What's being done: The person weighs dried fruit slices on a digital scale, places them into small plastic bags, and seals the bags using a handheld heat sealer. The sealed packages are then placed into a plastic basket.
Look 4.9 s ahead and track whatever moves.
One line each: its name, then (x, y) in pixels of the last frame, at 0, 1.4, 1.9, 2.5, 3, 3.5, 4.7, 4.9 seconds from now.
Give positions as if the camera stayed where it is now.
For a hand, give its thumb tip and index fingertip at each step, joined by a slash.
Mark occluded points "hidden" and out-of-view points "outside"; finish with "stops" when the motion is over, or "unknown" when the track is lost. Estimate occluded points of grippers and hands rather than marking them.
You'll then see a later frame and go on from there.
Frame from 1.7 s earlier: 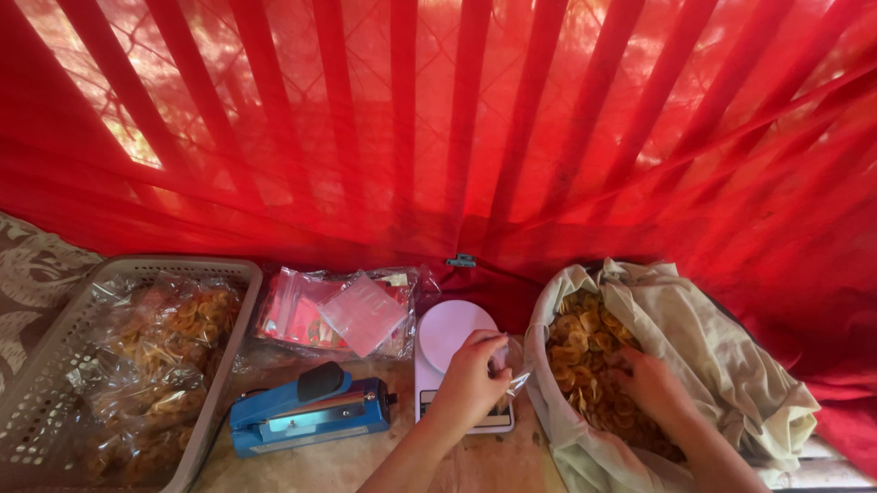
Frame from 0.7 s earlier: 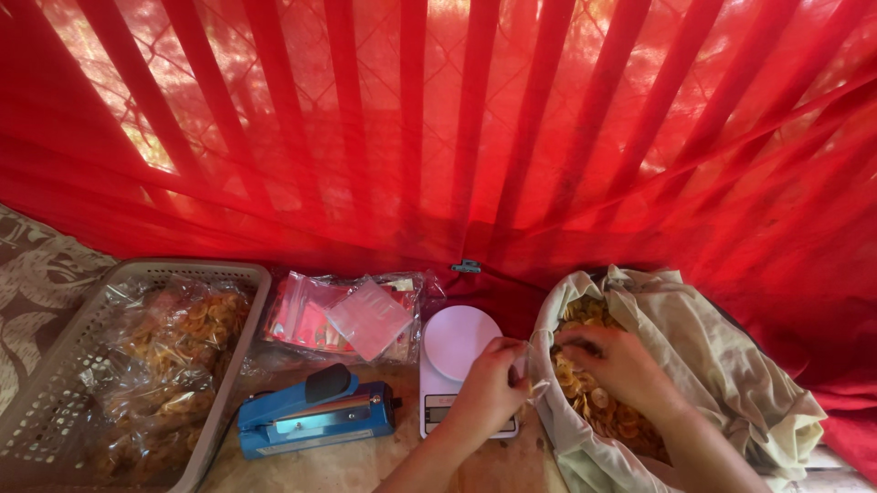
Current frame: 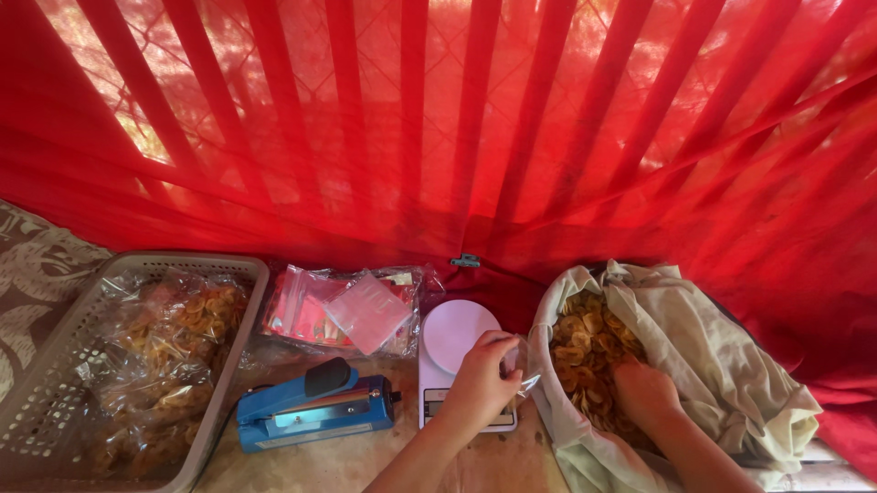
small clear plastic bag: (522, 368) (525, 371) (528, 371) (527, 371) (535, 377) (507, 346) (518, 322) (518, 324)
left hand: (521, 374)/(518, 340) (523, 377)/(521, 343) (527, 378)/(524, 345) (528, 377)/(525, 342) (534, 384)/(533, 348) (501, 350)/(499, 319) (513, 324)/(510, 294) (513, 329)/(510, 300)
right hand: (626, 386)/(624, 382) (617, 356)/(620, 349) (593, 354)/(593, 346) (613, 393)/(611, 383) (583, 363)/(585, 359) (616, 363)/(613, 360) (615, 375)/(611, 370) (629, 370)/(622, 363)

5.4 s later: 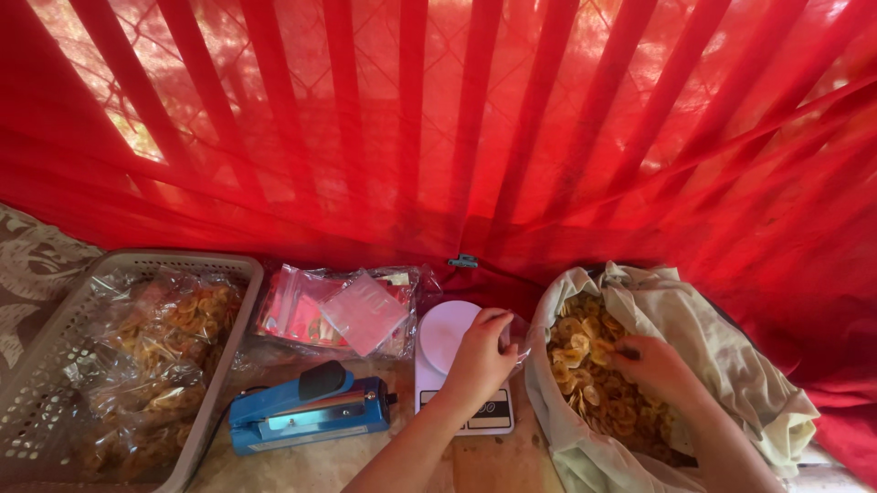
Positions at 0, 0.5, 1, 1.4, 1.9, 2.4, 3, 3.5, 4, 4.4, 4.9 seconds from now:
small clear plastic bag: (517, 341) (531, 347) (520, 343) (531, 356) (518, 341) (533, 357) (524, 350) (532, 353) (520, 339) (527, 351) (521, 340)
dried banana slice: (602, 352) (551, 319) hidden hidden hidden hidden hidden hidden hidden hidden hidden
left hand: (514, 346)/(513, 316) (526, 352)/(524, 322) (517, 347)/(515, 316) (530, 360)/(530, 328) (514, 346)/(512, 314) (533, 364)/(531, 333) (523, 354)/(520, 323) (527, 360)/(527, 326) (518, 344)/(516, 313) (526, 358)/(525, 326) (520, 347)/(518, 316)
right hand: (610, 360)/(612, 357) (560, 331)/(557, 324) (624, 365)/(621, 362) (594, 344)/(591, 340) (615, 358)/(616, 353) (603, 342)/(599, 332) (638, 392)/(630, 383) (584, 345)/(585, 332) (632, 370)/(631, 369) (602, 344)/(598, 335) (615, 380)/(612, 369)

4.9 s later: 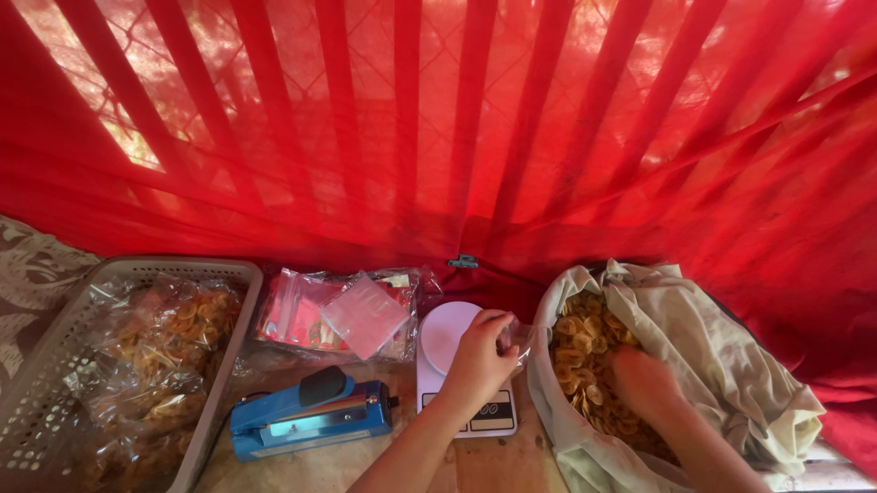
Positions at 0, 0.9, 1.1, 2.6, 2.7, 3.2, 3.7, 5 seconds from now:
right hand: (613, 378)/(609, 367) (635, 376)/(624, 361) (631, 396)/(615, 374) (611, 361)/(612, 353) (601, 350)/(599, 340) (605, 356)/(602, 349) (624, 364)/(615, 353) (580, 357)/(581, 350)

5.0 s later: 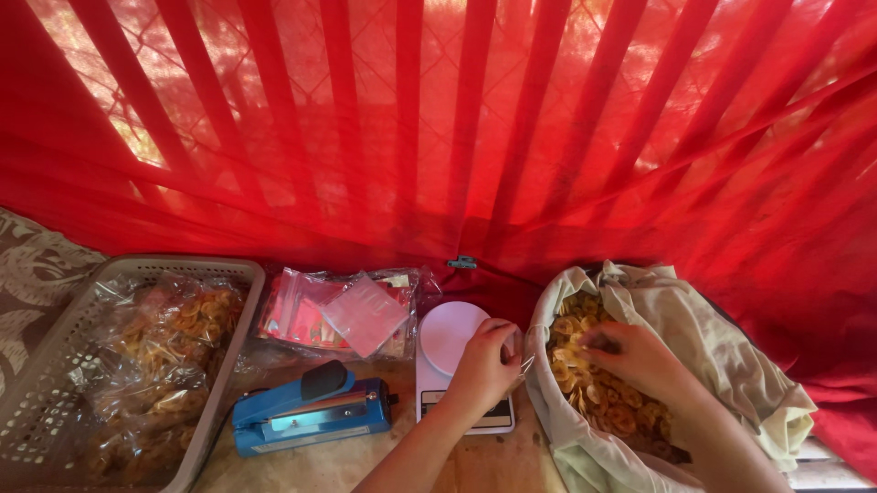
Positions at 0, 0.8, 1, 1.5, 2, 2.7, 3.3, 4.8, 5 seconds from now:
small clear plastic bag: (518, 353) (484, 332) (474, 316) (456, 327) (456, 325) (497, 344) (504, 343) (514, 355) (508, 350)
left hand: (517, 357)/(517, 329) (470, 329)/(479, 307) (463, 320)/(472, 305) (478, 365)/(485, 357) (465, 361)/(473, 342) (481, 340)/(494, 319) (492, 333)/(498, 316) (502, 352)/(513, 332) (495, 345)/(505, 323)
right hand: (581, 355)/(582, 348) (516, 332)/(505, 321) (501, 328)/(489, 314) (592, 341)/(584, 327) (629, 393)/(634, 392) (525, 330)/(519, 319) (635, 391)/(630, 387) (579, 342)/(576, 328) (632, 397)/(634, 397)

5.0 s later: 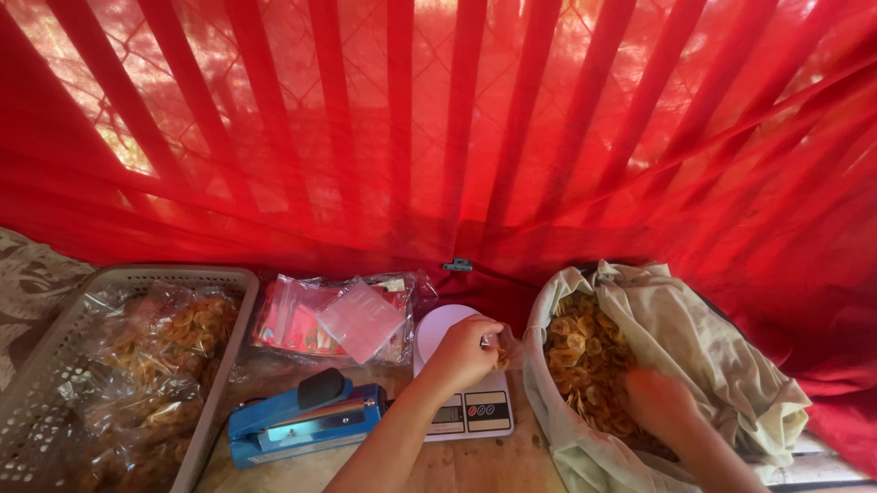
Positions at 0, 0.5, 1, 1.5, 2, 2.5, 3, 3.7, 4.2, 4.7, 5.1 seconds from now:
small clear plastic bag: (504, 352) (511, 359) (505, 359) (517, 356) (505, 354) (510, 356) (485, 345) (488, 350) (487, 351) (464, 329) (455, 341)
left hand: (491, 348)/(501, 325) (501, 359)/(511, 335) (494, 357)/(503, 334) (508, 365)/(514, 337) (491, 352)/(501, 327) (499, 363)/(509, 347) (478, 345)/(485, 317) (478, 352)/(487, 324) (485, 353)/(490, 334) (449, 342)/(473, 327) (448, 340)/(462, 328)
right hand: (627, 397)/(629, 397) (603, 365)/(600, 358) (612, 403)/(613, 400) (543, 347)/(541, 342) (640, 392)/(638, 388) (549, 354)/(551, 343) (629, 377)/(627, 374) (608, 352)/(611, 347) (503, 342)/(498, 335) (486, 345)/(478, 334) (547, 346)/(540, 337)

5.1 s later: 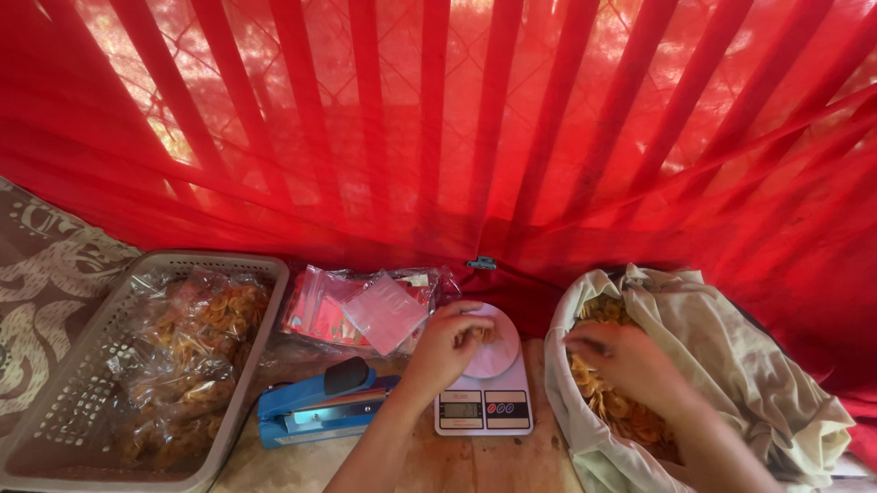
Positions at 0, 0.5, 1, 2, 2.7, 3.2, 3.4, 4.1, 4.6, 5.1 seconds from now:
small clear plastic bag: (481, 337) (483, 331) (482, 331) (492, 302) (471, 323) (469, 319) (476, 327) (484, 334) (467, 354) (369, 347)
left hand: (474, 336)/(488, 324) (465, 339)/(476, 333) (468, 355)/(468, 341) (478, 297)/(463, 263) (443, 305)/(443, 304) (436, 299)/(437, 299) (453, 305)/(454, 302) (451, 330)/(454, 323) (442, 329)/(449, 330) (351, 427)/(343, 406)
right hand: (574, 347)/(567, 338) (647, 369)/(636, 357) (518, 362)/(501, 338) (518, 309)/(511, 294) (504, 327)/(495, 321) (515, 330)/(505, 329) (519, 318)/(501, 308) (516, 307)/(497, 307) (500, 330)/(484, 325) (382, 319)/(372, 314)

